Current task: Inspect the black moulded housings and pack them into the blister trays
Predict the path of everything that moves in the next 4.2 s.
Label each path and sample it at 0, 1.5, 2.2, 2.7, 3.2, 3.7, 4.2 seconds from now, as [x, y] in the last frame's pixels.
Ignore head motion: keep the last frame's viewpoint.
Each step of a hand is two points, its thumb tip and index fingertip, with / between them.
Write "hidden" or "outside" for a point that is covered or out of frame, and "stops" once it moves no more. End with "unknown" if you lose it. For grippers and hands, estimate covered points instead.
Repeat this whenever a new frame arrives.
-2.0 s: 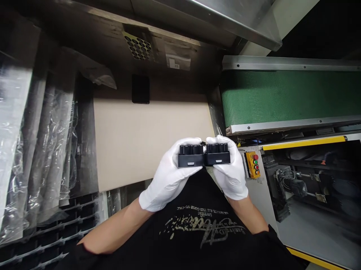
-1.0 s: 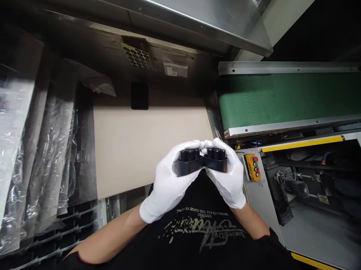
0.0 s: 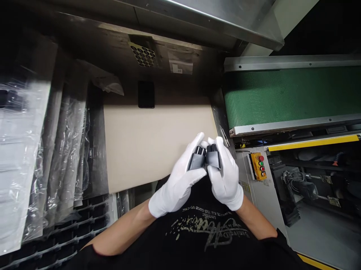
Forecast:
black moulded housing: [197, 158] [189, 169] [193, 163] [194, 161] [194, 158] [188, 153] [180, 164]
black moulded housing: [213, 157] [213, 170] [208, 164] [208, 162] [220, 161] [217, 155] hidden
left hand: [205, 168]/[204, 136] [207, 176]/[186, 133] [200, 164]/[189, 137] [210, 163]/[191, 149] [207, 161]/[192, 147] [184, 147]/[194, 144] [195, 165]/[184, 154]
right hand: [211, 166]/[219, 138] [212, 169]/[225, 144] [206, 163]/[207, 137] [208, 162]/[214, 137] [214, 163]/[225, 144] [217, 151]/[210, 149] unknown

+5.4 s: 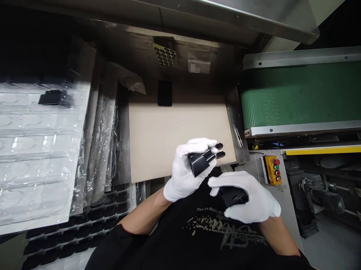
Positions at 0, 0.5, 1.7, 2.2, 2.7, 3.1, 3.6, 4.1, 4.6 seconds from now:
black moulded housing: [201, 162] [201, 131] [197, 156] [199, 157] [193, 157] [191, 155] [187, 150] [191, 159] [199, 156]
black moulded housing: [232, 195] [237, 185] [230, 156] [225, 156] [220, 154] [217, 152] [222, 141] [214, 138] [210, 135]
left hand: [215, 162]/[208, 150] [217, 129]/[195, 95] [211, 162]/[210, 153] [209, 163]/[210, 151] [205, 158]/[202, 155] [201, 155]/[199, 158] [200, 152]/[197, 140] [199, 157]/[202, 146] [207, 149]/[210, 141]
right hand: [220, 212]/[206, 183] [224, 197]/[214, 174] [220, 162]/[221, 150] [213, 164]/[217, 152] [209, 160]/[212, 148] [207, 157]/[209, 147] [218, 144]/[217, 138] [215, 135]/[216, 138] [223, 164]/[205, 163]

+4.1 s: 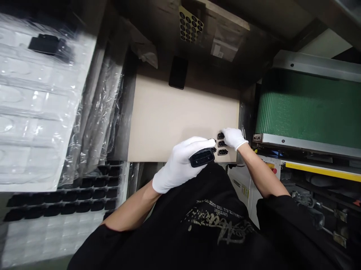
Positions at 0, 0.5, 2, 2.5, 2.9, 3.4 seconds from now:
black moulded housing: [202, 157] [214, 159] hidden [226, 155] [225, 162] [250, 165]
left hand: [210, 156]/[216, 146] [223, 152]/[231, 145] unknown
right hand: [223, 132]/[223, 136] [238, 173]/[222, 168] [230, 179]/[223, 187] [225, 158]/[234, 175] [236, 158]/[227, 154] [255, 160]/[248, 149]

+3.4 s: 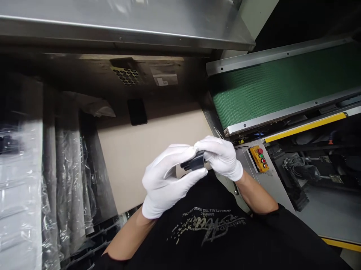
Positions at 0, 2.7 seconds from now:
black moulded housing: [193, 161] [202, 151]
left hand: [203, 168]/[197, 152] [211, 146]/[206, 148]
right hand: [199, 155]/[189, 150] [251, 188]/[251, 191]

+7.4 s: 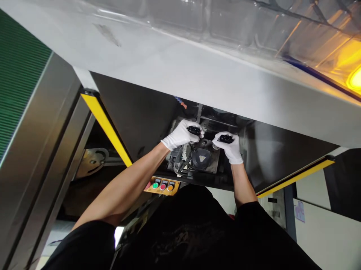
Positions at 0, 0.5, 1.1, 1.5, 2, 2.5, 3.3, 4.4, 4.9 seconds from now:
black moulded housing: [194, 130] [139, 197] outside outside outside hidden hidden hidden hidden
black moulded housing: [226, 139] [216, 142] outside outside stops
black moulded housing: hidden hidden outside outside outside outside [193, 130] [203, 135] [203, 134]
black moulded housing: hidden hidden outside outside outside [151, 263] [229, 139] [219, 136] [221, 142]
left hand: [201, 140]/[203, 135] [148, 197]/[153, 196] outside outside outside outside [208, 132]/[202, 131] [210, 125]/[204, 133] [204, 122]/[203, 133]
right hand: [214, 141]/[217, 139] [202, 147]/[201, 142] outside outside outside [147, 247]/[159, 245] [216, 136]/[220, 137] [211, 129]/[212, 136] [214, 131]/[215, 140]

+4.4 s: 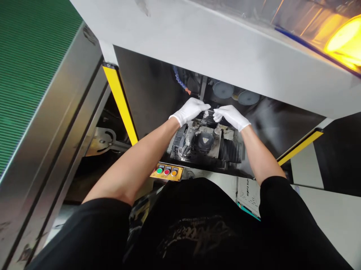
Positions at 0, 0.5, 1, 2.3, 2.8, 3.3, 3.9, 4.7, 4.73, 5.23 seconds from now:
black air blow gun: hidden hidden hidden hidden hidden [132, 224] outside outside outside outside
left hand: [213, 105]/[207, 114] [208, 102]/[207, 113] [205, 102]/[204, 111] outside outside outside outside outside outside outside
right hand: [213, 111]/[214, 118] [217, 110]/[217, 121] [222, 108]/[218, 119] [130, 196]/[136, 180] [135, 245]/[141, 234] [124, 232]/[128, 228] outside outside/[164, 268] outside/[164, 268] outside

